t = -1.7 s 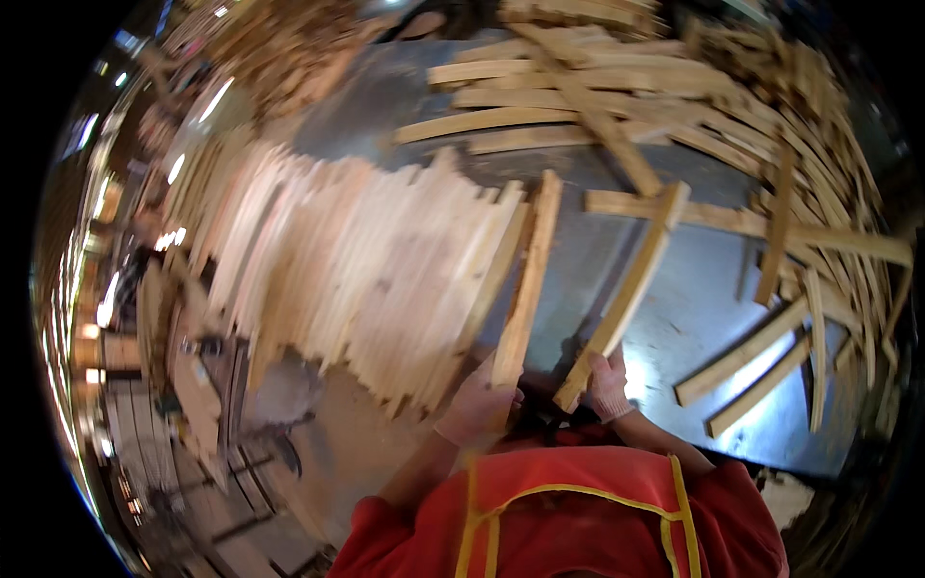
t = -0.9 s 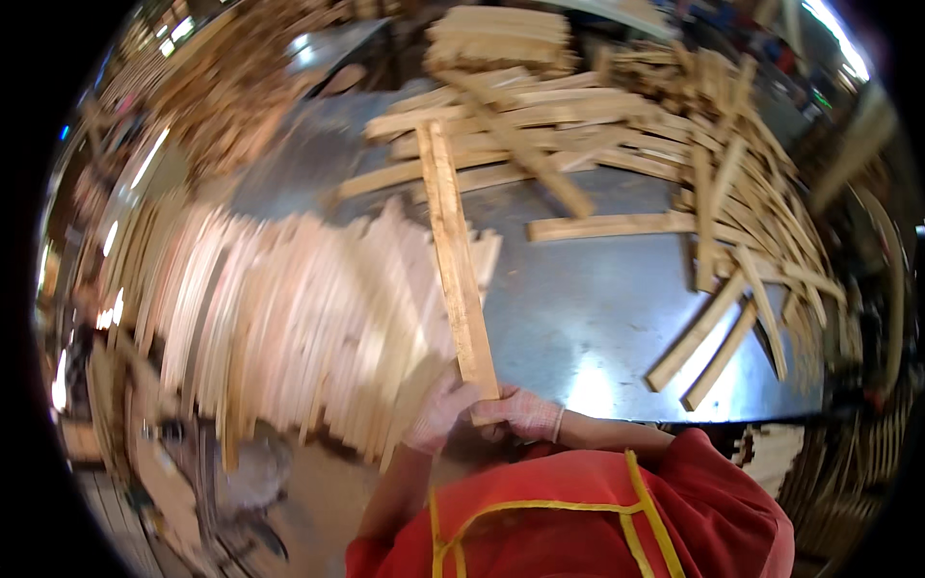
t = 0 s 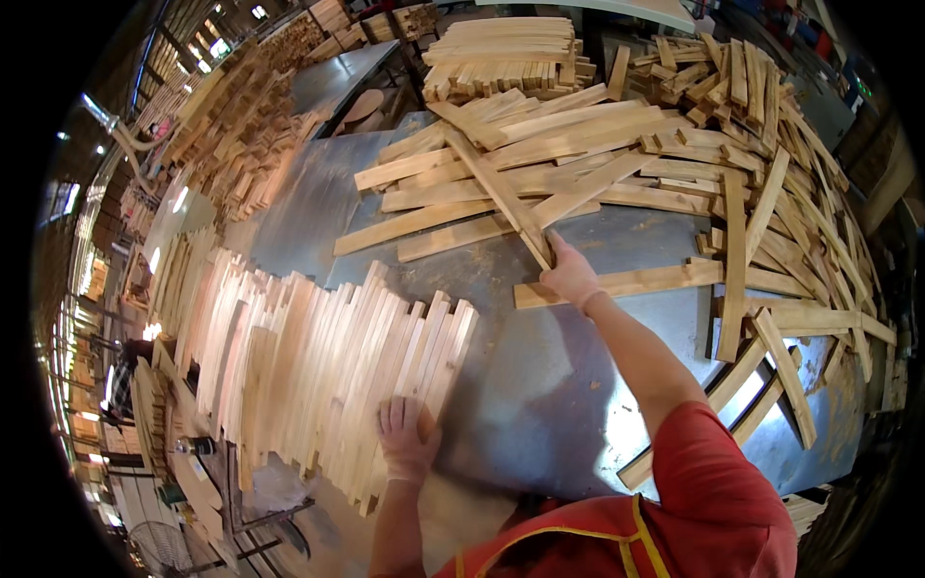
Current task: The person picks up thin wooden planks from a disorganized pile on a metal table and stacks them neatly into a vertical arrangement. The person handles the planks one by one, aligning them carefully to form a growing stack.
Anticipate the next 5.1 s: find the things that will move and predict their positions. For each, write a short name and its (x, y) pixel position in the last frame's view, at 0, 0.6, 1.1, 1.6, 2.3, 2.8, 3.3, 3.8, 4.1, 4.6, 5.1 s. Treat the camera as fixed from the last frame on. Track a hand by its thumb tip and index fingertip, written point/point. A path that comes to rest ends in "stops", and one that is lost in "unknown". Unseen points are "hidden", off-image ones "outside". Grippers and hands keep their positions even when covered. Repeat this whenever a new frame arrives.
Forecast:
tan wooden plank: (499, 195) (470, 339) (437, 402) (437, 402) (437, 402) (437, 402) (437, 402) hidden hidden hidden hidden
tan wooden plank: (708, 405) (708, 405) (708, 405) (708, 405) (583, 409) (513, 396) (476, 419) (428, 407) (428, 410) hidden hidden
tan wooden plank: (614, 285) (614, 285) (614, 285) (614, 285) (614, 285) (624, 295) (586, 372) (462, 408) (446, 418) hidden hidden
brownish wooden plank: (733, 264) (733, 264) (733, 264) (733, 264) (733, 264) (733, 264) (733, 264) (733, 264) (733, 264) (560, 407) (436, 407)
tan wooden plank: hidden hidden hidden (725, 276) (725, 276) (725, 276) (725, 276) (725, 276) (750, 343) (636, 386) (456, 404)
left hand: (436, 432)/(413, 400) (495, 416)/(463, 386) (261, 412)/(246, 396) (259, 390)/(243, 376) (591, 446)/(584, 404) (521, 446)/(504, 422) (481, 440)/(461, 419) (461, 410)/(450, 374) (506, 434)/(490, 399) (531, 463)/(528, 441) (453, 466)/(431, 433)
right hand: (535, 280)/(543, 248) (486, 486)/(493, 442) (545, 483)/(541, 451) (525, 486)/(529, 458) (599, 363)/(608, 328) (634, 315)/(635, 281) (597, 404)/(601, 391) (498, 472)/(496, 450) (726, 357)/(746, 348) (617, 415)/(631, 385) (466, 468)/(455, 444)

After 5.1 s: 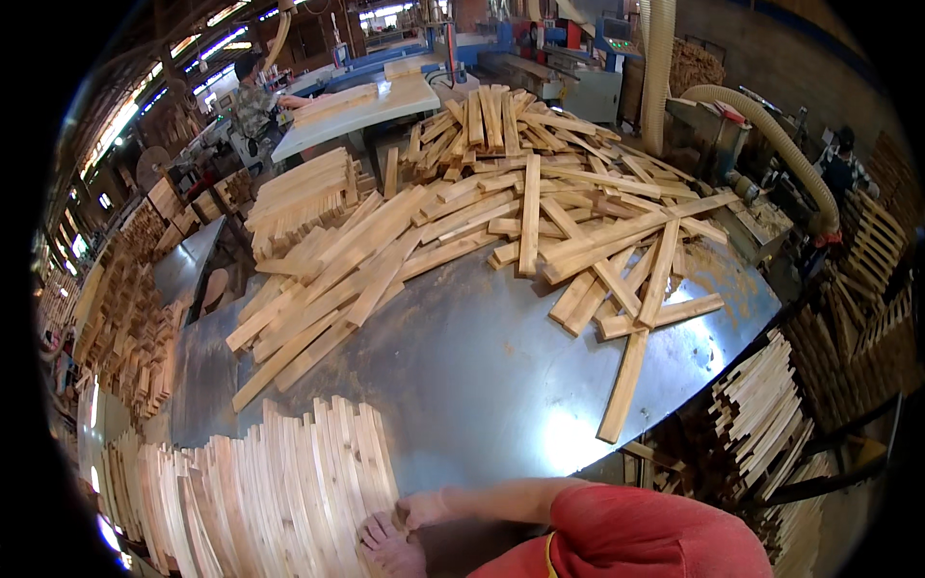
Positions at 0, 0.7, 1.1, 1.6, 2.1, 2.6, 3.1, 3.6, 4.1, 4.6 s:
tan wooden plank: (380, 484) (386, 503) hidden hidden hidden hidden hidden hidden hidden hidden
yellowish wooden plank: (549, 230) (507, 280) (490, 351) (410, 488) hidden hidden hidden hidden hidden hidden
bundle of wooden planks: hidden hidden hidden hidden (408, 479) (404, 461) (352, 341) (402, 471) (400, 473) (294, 514)
left hand: (412, 537)/(375, 516) (400, 548)/(379, 532) (411, 537)/(389, 518) outside (417, 550)/(411, 546) (390, 467)/(368, 475) (336, 420)/(282, 398) (364, 508)/(364, 498) (375, 480)/(356, 487) (262, 517)/(251, 507)
right hand: (417, 529)/(399, 516) (540, 279)/(534, 243) (556, 334)/(544, 322) (443, 519)/(443, 494) (435, 454)/(433, 434) (427, 438)/(425, 424) (403, 361)/(400, 327) (464, 468)/(448, 447) (413, 468)/(430, 460) (301, 523)/(316, 527)

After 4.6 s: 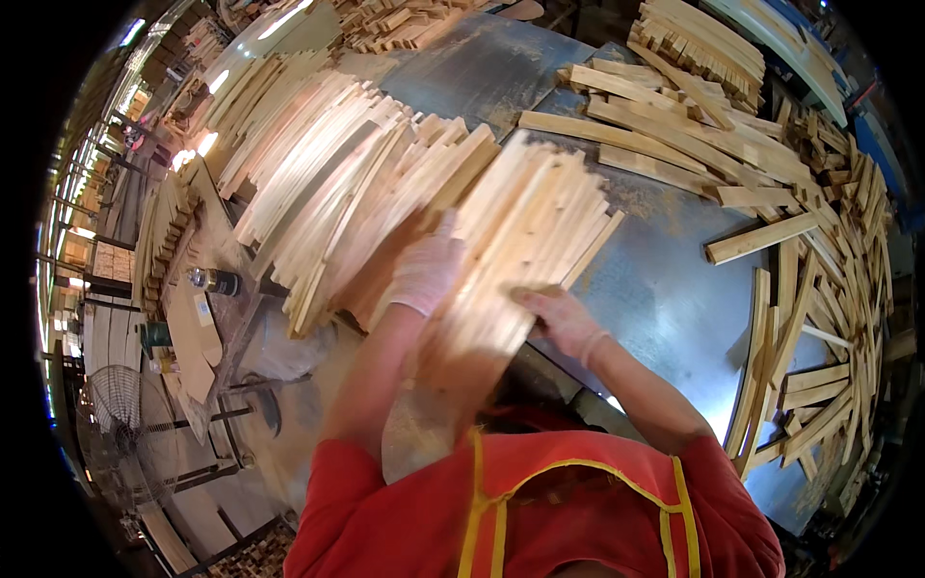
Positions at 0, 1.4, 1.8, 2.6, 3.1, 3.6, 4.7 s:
pair of wooden planks: hidden (731, 317) (602, 299) (540, 291) (517, 302) (517, 302) hidden
pair of wooden planks: hidden (729, 366) (729, 366) (710, 343) (569, 305) (579, 304) (583, 306)
knotty wooden plank: hidden (726, 213) (726, 213) (726, 213) (726, 213) (729, 218) (773, 300)
left hand: (460, 243)/(446, 218) (660, 401)/(671, 374) (634, 336)/(629, 330) (553, 331)/(559, 293) (598, 316)/(597, 279) (592, 323)/(600, 292) (570, 321)/(585, 287)
right hand: (517, 296)/(511, 304) (743, 332)/(742, 330) (644, 357)/(642, 339) (700, 353)/(725, 341) (624, 327)/(615, 326) (740, 219)/(732, 221) (771, 348)/(783, 318)

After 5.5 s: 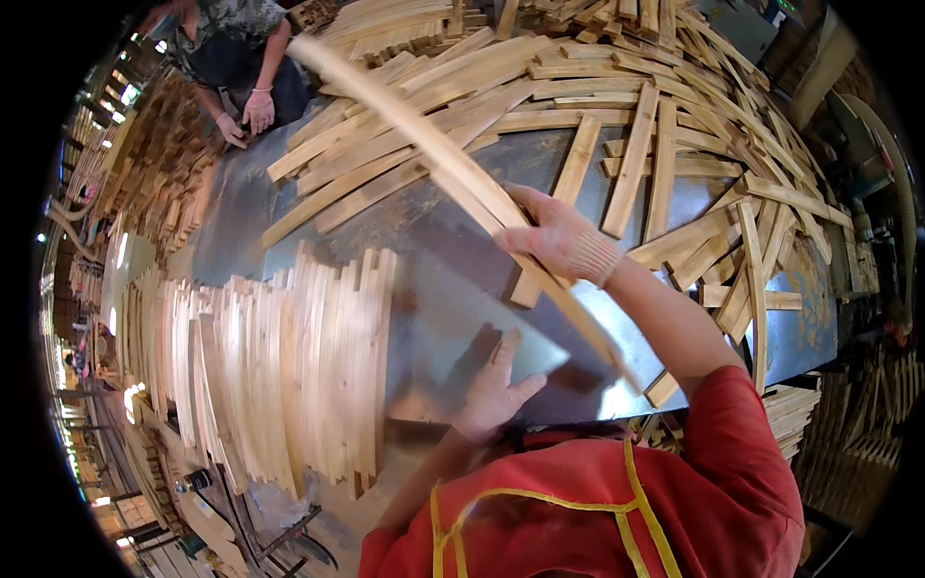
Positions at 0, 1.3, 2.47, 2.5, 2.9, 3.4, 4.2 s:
knotty wooden plank: (558, 207) (538, 196) (391, 372) stops
long wooden plank: (470, 181) (668, 268) stops
pale wooden plank: (756, 289) (749, 285) (410, 370) (408, 372) stops
tan wooden plank: (662, 171) (662, 171) (662, 171) (662, 171) (639, 224) (623, 219) (556, 293)
pale wooden plank: (632, 159) (632, 159) (632, 159) (632, 159) (632, 159) (632, 159) (551, 294)
wooden plank with a dark edge: hidden hidden (639, 169) (639, 169) (639, 169) (635, 170) (552, 314)
left hand: (538, 379)/(515, 333) (487, 283)/(452, 247) (431, 447)/(396, 422) (425, 446)/(389, 421) (508, 395)/(484, 355) (554, 319)/(539, 297) (522, 376)/(521, 351)
right hand: (497, 237)/(503, 193) (742, 307)/(751, 293) (412, 395)/(425, 376) (413, 392)/(421, 373) (590, 292)/(613, 259) (614, 213)/(637, 187) (545, 396)/(523, 367)

